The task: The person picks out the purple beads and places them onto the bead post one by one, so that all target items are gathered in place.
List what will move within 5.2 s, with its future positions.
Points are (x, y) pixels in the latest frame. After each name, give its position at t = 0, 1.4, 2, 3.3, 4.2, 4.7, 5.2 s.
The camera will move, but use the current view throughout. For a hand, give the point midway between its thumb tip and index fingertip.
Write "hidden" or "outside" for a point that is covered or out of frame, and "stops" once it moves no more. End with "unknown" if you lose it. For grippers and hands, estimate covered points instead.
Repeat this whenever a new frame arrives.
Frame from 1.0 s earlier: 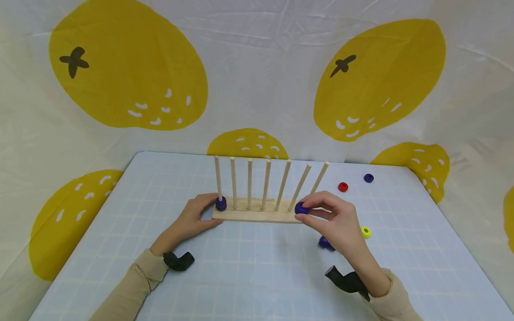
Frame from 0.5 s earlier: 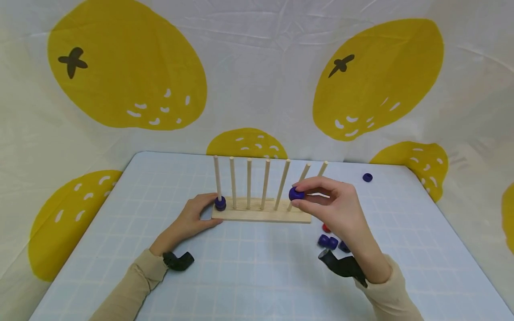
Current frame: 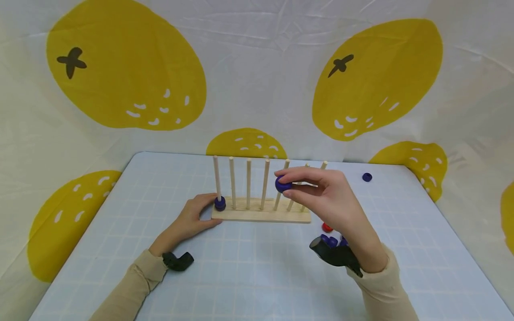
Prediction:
purple bead: (283, 184) (223, 148) (218, 146) (215, 160) (220, 198) stops
right hand: (282, 191) (222, 149) (215, 146) (211, 163) (212, 161) (217, 145) (243, 135)

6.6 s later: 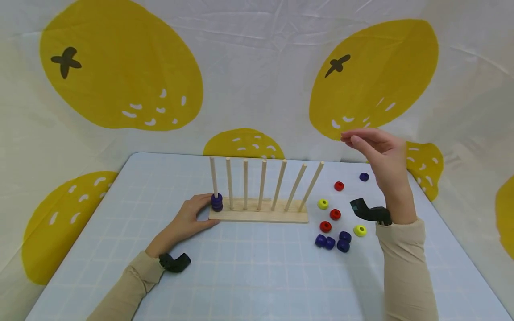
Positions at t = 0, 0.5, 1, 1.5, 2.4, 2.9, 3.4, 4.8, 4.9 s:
purple bead: (364, 177) (364, 177) (364, 177) (362, 178) (364, 178) (365, 177) (369, 169) (353, 134) (349, 130)
right hand: (353, 134) (384, 137) (373, 154) (365, 171) (365, 176) (367, 175) (370, 166) (349, 128) (346, 125)

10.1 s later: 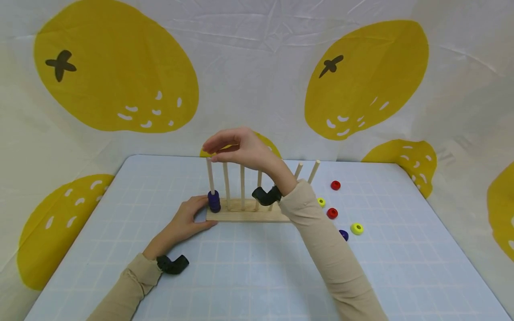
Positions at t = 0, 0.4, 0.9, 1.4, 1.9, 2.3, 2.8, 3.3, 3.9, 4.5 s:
right hand: (206, 153) (211, 148) (237, 167) (281, 179) (316, 186) (337, 191) (339, 214) (339, 233) (345, 238) (340, 239)

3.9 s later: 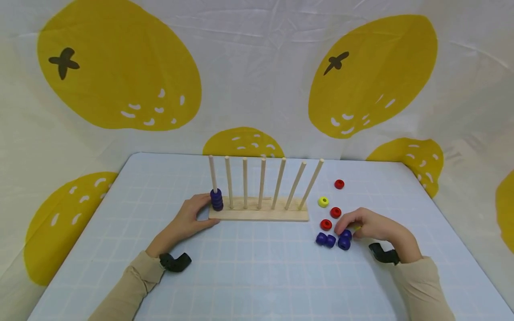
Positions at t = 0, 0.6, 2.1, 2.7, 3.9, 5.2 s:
purple bead: (345, 235) (342, 235) (338, 221) (338, 208) (338, 178) (290, 138)
right hand: (349, 238) (344, 239) (337, 223) (338, 212) (338, 181) (292, 140)

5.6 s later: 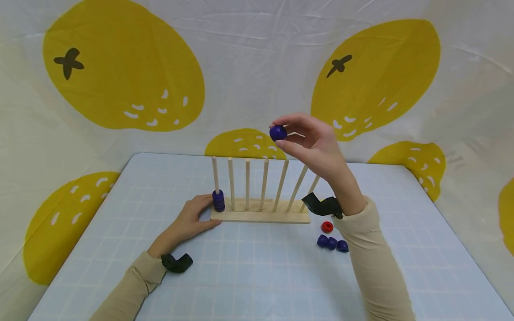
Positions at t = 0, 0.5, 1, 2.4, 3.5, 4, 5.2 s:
purple bead: (278, 133) (254, 128) (231, 126) (215, 162) (215, 165) (218, 190) (218, 190)
right hand: (277, 135) (251, 129) (227, 127) (208, 164) (209, 168) (209, 166) (236, 155)

